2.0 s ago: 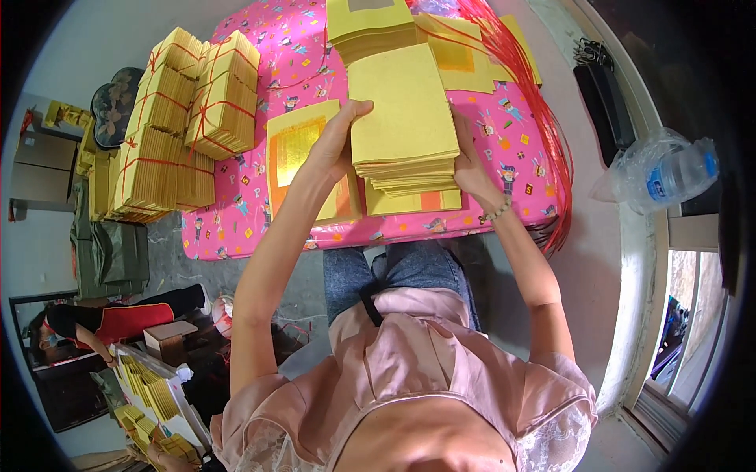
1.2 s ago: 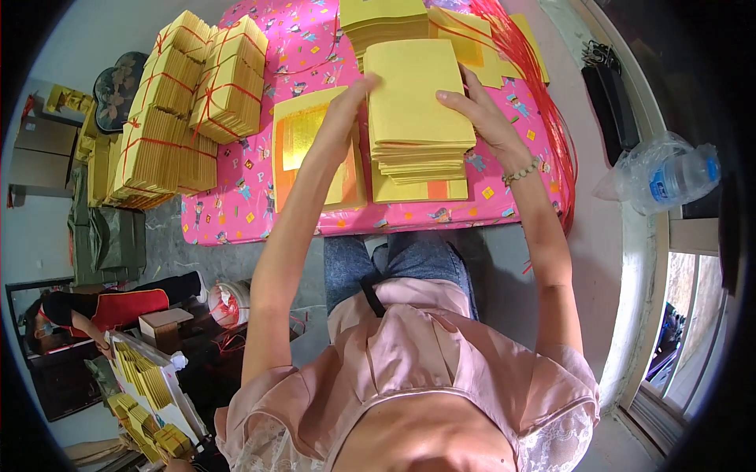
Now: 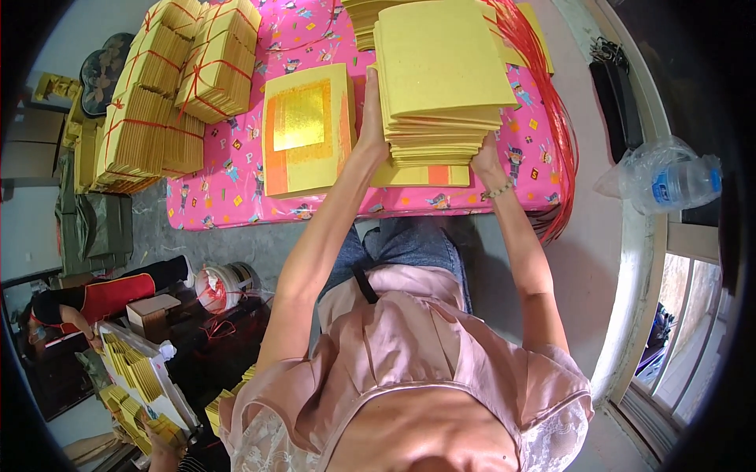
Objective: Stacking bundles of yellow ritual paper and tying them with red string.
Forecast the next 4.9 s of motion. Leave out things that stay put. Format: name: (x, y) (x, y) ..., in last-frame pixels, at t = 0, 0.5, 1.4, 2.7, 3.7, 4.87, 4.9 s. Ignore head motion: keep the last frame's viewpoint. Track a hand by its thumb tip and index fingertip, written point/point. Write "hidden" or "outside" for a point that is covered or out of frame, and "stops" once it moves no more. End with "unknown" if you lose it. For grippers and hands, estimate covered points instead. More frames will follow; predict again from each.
stack of folded yellow paper: (441, 78) (426, 81) stops
left hand: (361, 70)/(389, 71) (351, 69)/(391, 69) (348, 36)/(387, 36) stops
right hand: (477, 125)/(471, 110) (462, 114)/(452, 101) (418, 157)/(448, 117) (416, 160)/(446, 120) (415, 163)/(446, 120) (414, 160)/(451, 111) (414, 160)/(451, 111)

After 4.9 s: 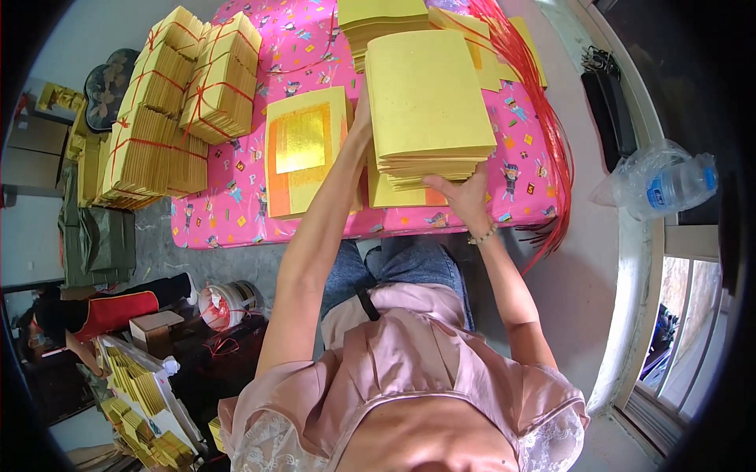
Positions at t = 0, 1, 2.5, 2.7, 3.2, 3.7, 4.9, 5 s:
single red string: hidden hidden hidden hidden (503, 67) (520, 53) outside outside
left hand: (361, 58)/(396, 59) (367, 53)/(388, 59) (310, 58)/(343, 58) (308, 52)/(341, 51) (324, 54)/(344, 47) (319, 56)/(333, 46) outside outside
right hand: (420, 180)/(456, 131) (417, 185)/(454, 133) (549, 94)/(550, 99) (547, 89)/(548, 94) (524, 88)/(528, 87) (530, 65)/(534, 65) outside outside

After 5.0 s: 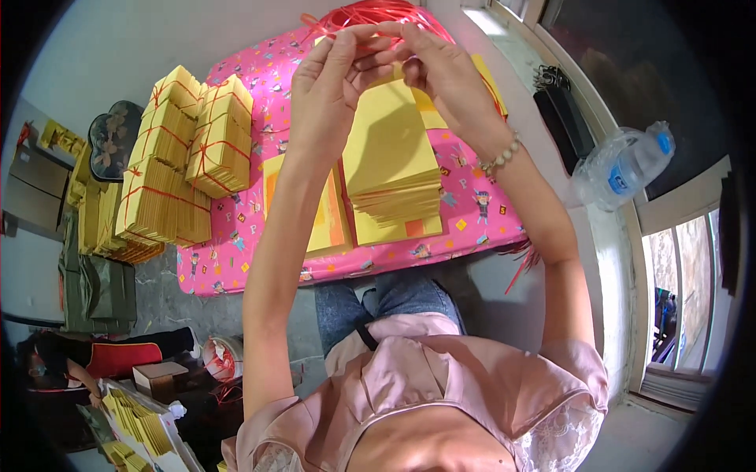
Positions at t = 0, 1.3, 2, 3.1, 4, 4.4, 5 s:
single red string: (378, 34) (386, 143) (372, 145) (376, 154) (399, 183) (296, 113) (373, 202)
left hand: (339, 32)/(368, 29) (350, 166)/(349, 183) (353, 163)/(364, 168) (359, 161)/(376, 161) (324, 127)/(342, 118) (318, 112)/(337, 101) (387, 178)/(397, 154)
right hand: (404, 37)/(381, 44) (430, 156)/(429, 169) (422, 159)/(419, 167) (427, 160)/(422, 167) (423, 118)/(401, 119) (372, 60)/(346, 64) (388, 96)/(386, 102)

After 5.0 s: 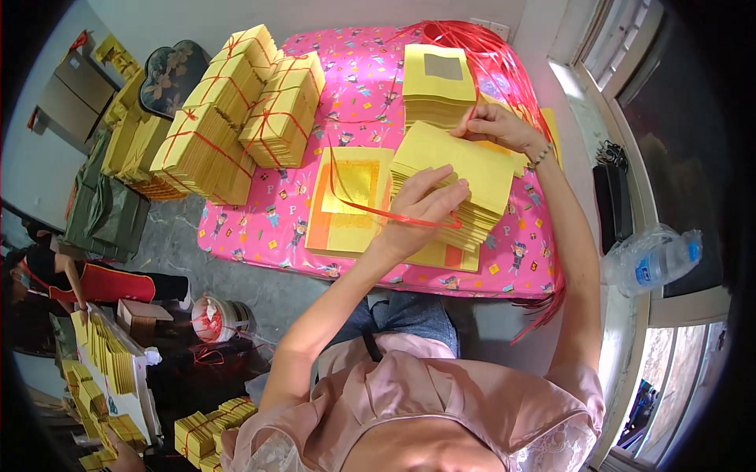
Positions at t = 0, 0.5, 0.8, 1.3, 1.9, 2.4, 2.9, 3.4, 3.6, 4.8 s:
single red string: (425, 222) (426, 237) (452, 144) (457, 143) (455, 152) (456, 151) (455, 148) (456, 147) (458, 134) (455, 153)
left hand: (446, 204)/(465, 185) (459, 230)/(472, 210) (451, 182)/(454, 173) (459, 161)/(457, 146) (461, 159)/(462, 154) (461, 157)/(463, 151) (464, 153)/(464, 151) (459, 152)/(458, 153) (460, 150)/(459, 150) (464, 156)/(461, 153)
right hand: (466, 125)/(462, 129) (454, 144)/(450, 148) (464, 139)/(459, 138) (462, 157)/(467, 149) (468, 221)/(464, 132) (473, 210)/(457, 136) (465, 177)/(461, 122) (463, 150)/(462, 139) (461, 142)/(459, 137) (473, 133)/(469, 128)

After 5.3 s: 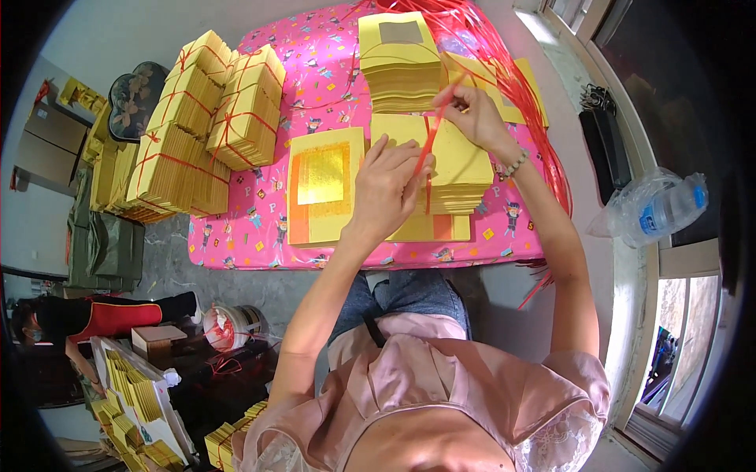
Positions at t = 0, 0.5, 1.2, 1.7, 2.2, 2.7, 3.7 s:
left hand: (418, 170)/(427, 157) (402, 170)/(410, 164) (391, 168)/(401, 166) (371, 157)/(382, 152) (341, 153)/(354, 154) (366, 166)/(373, 166) (338, 151)/(353, 144)
right hand: (439, 111)/(438, 106) (440, 114)/(440, 111) (501, 136)/(499, 135) (483, 176)/(476, 178) (475, 176)/(472, 178) (475, 174)/(472, 170) (491, 135)/(486, 130)

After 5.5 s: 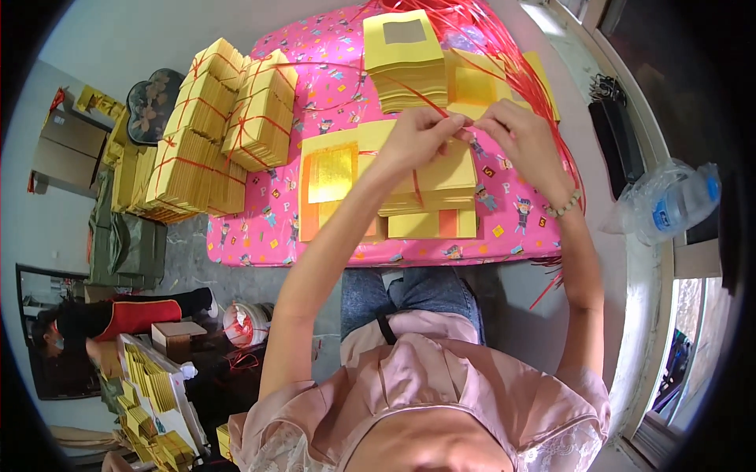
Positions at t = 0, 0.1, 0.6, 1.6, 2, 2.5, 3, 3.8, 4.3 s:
single red string: (452, 120) (464, 134) (457, 135) (472, 148) (459, 146) (464, 139) (461, 141) (455, 144) (456, 131)
left hand: (462, 123)/(466, 127) (457, 123)/(464, 124) (449, 133)/(461, 123) (460, 136)/(459, 140) (448, 128)/(447, 130) (464, 135)/(457, 141) (458, 146)/(456, 146) (452, 137)/(457, 134) (448, 134)/(452, 128)
right hand: (476, 127)/(483, 123) (475, 146)/(484, 143) (463, 125)/(455, 136) (485, 152)/(492, 157) (487, 148)/(494, 152) (466, 130)/(476, 123) (475, 143)/(476, 138) (463, 137)/(456, 132) (469, 131)/(468, 125)

